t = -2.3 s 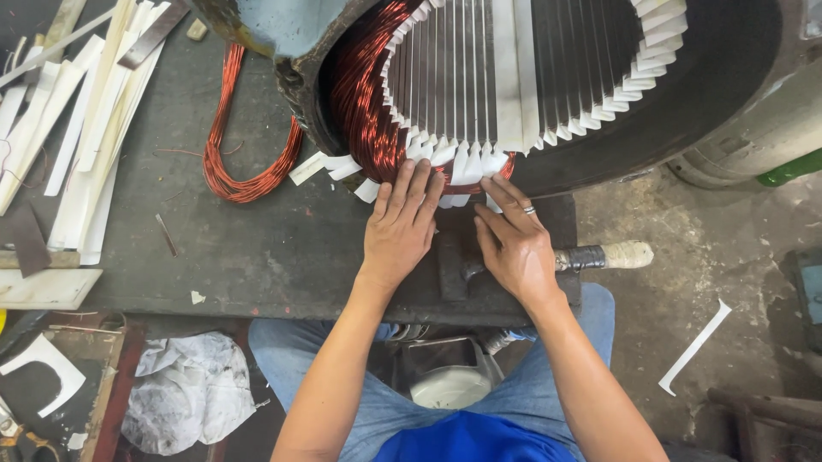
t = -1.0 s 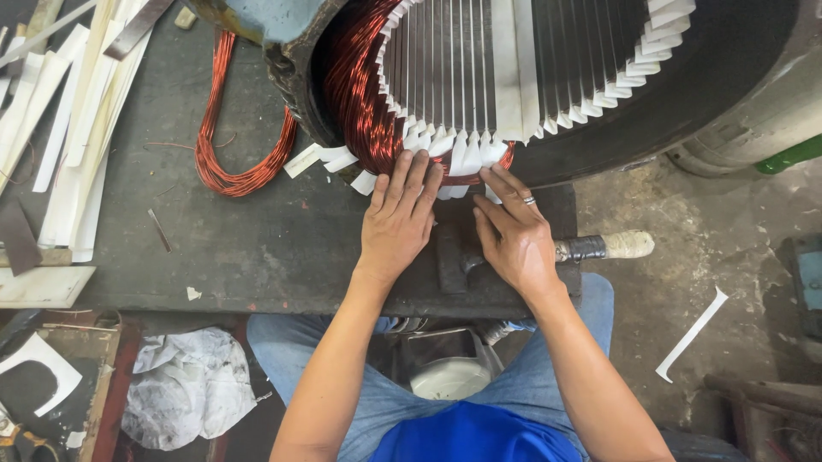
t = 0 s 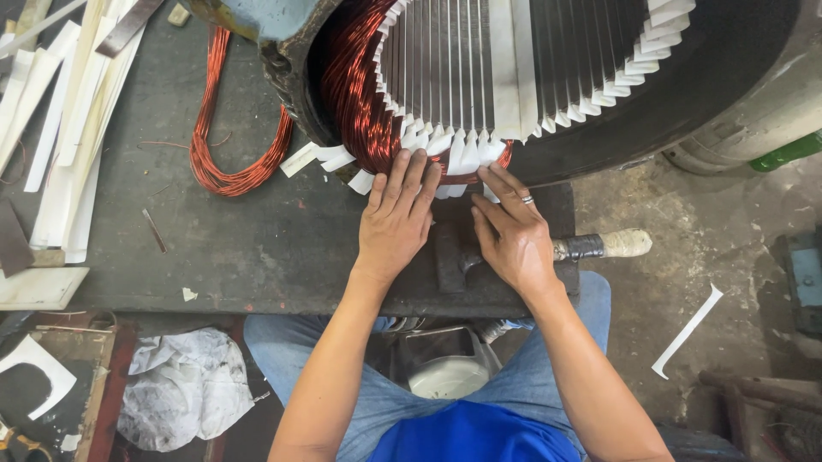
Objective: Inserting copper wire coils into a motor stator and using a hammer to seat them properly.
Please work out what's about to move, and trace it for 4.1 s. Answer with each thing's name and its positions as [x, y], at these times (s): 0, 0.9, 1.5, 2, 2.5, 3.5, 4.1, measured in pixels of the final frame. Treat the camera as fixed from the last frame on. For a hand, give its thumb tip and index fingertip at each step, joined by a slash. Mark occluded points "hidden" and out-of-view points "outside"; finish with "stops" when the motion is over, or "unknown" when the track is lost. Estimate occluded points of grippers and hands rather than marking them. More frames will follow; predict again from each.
left hand: [425, 196]/[440, 164] [425, 196]/[440, 163] [426, 197]/[440, 163] [425, 196]/[439, 163] [425, 196]/[440, 163] [534, 140]/[529, 106] [533, 143]/[530, 108]

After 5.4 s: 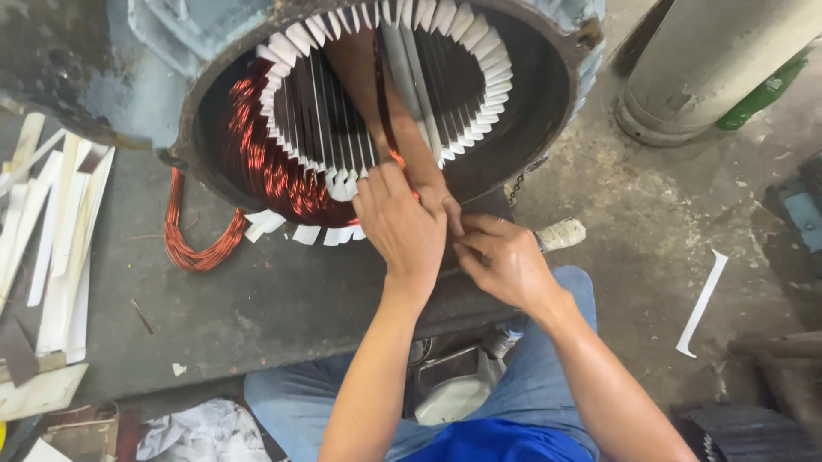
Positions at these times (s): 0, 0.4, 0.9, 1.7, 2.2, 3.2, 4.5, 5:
pair of white slot guide strips: [411, 83] [411, 83] [411, 83] [411, 83] [411, 83] [405, 88] [406, 86] [330, 158]
copper wire coil: [396, 157] [425, 140] [451, 139] [417, 152] [427, 151] [406, 163] [417, 158] [415, 158]
left hand: [417, 191]/[402, 172] [451, 157]/[420, 162] [424, 166]/[425, 124] [439, 130]/[421, 131] [414, 162]/[407, 136] [421, 137]/[400, 131] [432, 148]/[406, 132] [344, 241]/[342, 219]
right hand: [456, 248]/[457, 242] [433, 215]/[436, 198] [437, 196]/[437, 193] [426, 203]/[430, 197] stops

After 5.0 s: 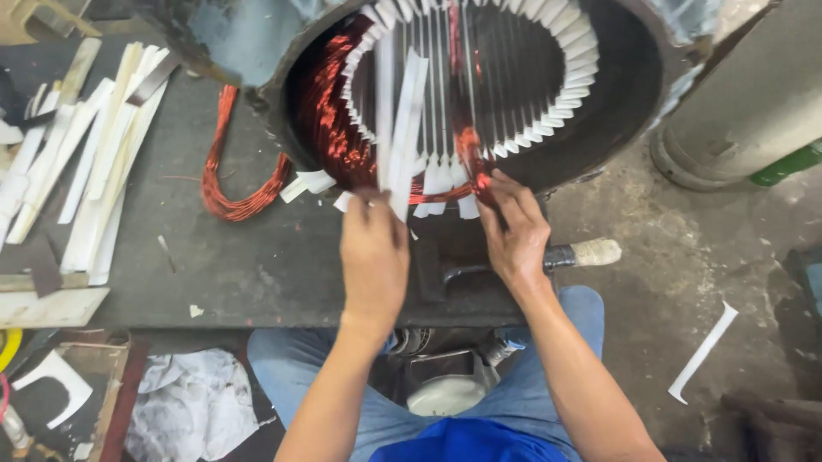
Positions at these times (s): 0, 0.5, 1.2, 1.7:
pair of white slot guide strips: [399, 128] [407, 83] [404, 82] [414, 71]
copper wire coil: [469, 148] [462, 152] [494, 147] [492, 146]
left hand: [387, 215]/[391, 193] [412, 151]/[416, 148] [398, 141]/[398, 147] [399, 129]/[400, 139]

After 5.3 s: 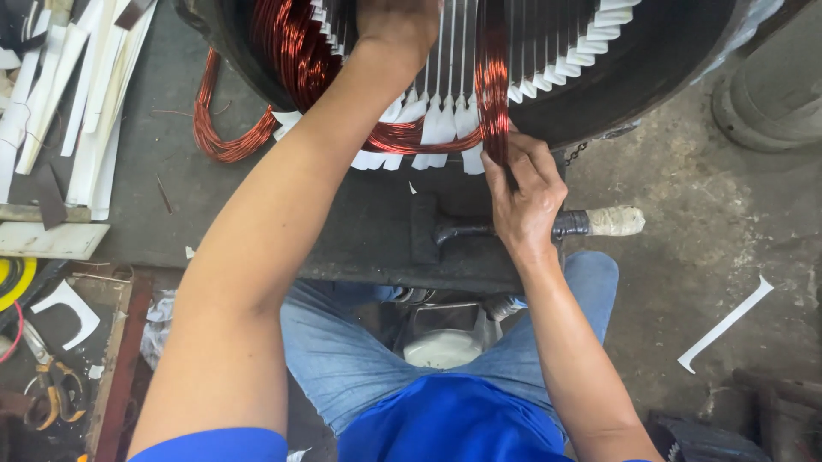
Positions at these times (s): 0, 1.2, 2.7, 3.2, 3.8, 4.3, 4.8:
copper wire coil: [493, 90] [469, 141] [433, 137] [409, 77] [403, 139] [408, 129] [399, 136]
left hand: [397, 52]/[438, 14] [474, 167]/[436, 147] [389, 58]/[417, 85] [400, 65]/[417, 98] [373, 86]/[404, 114] [376, 94]/[408, 125] [394, 134]/[417, 127]
right hand: [487, 150]/[494, 142] [464, 171]/[476, 156] [469, 140]/[463, 140] [380, 60]/[393, 50] [472, 155]/[470, 148] [438, 173]/[442, 159] [438, 177]/[444, 166]

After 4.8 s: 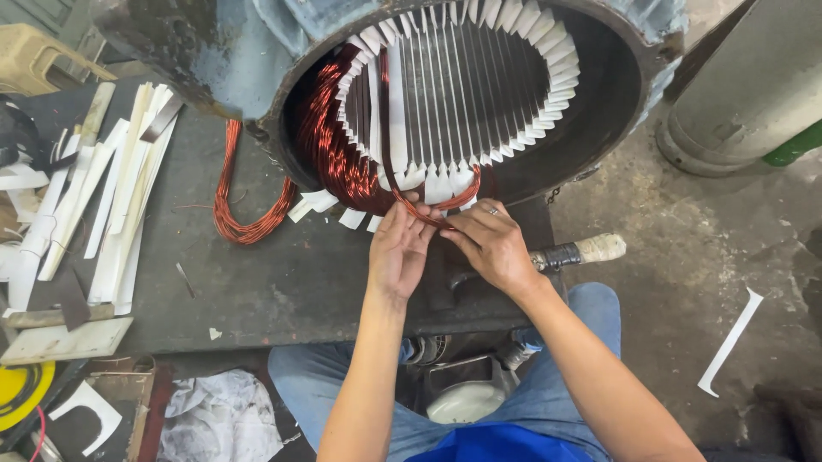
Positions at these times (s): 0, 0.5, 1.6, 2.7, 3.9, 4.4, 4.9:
copper wire coil: [405, 203] [408, 204] [415, 193] [417, 195] [418, 192] [414, 197] [400, 199]
left hand: [399, 202]/[418, 195] [401, 203]/[418, 195] [414, 196]/[428, 191] [415, 196]/[431, 191] [417, 196]/[434, 189] [413, 197]/[431, 190] [409, 201]/[422, 205]
right hand: [443, 232]/[446, 223] [446, 230]/[446, 221] [451, 228]/[452, 219] [454, 229]/[455, 220] [452, 230]/[455, 219] [450, 231]/[453, 219] [425, 141]/[415, 130]

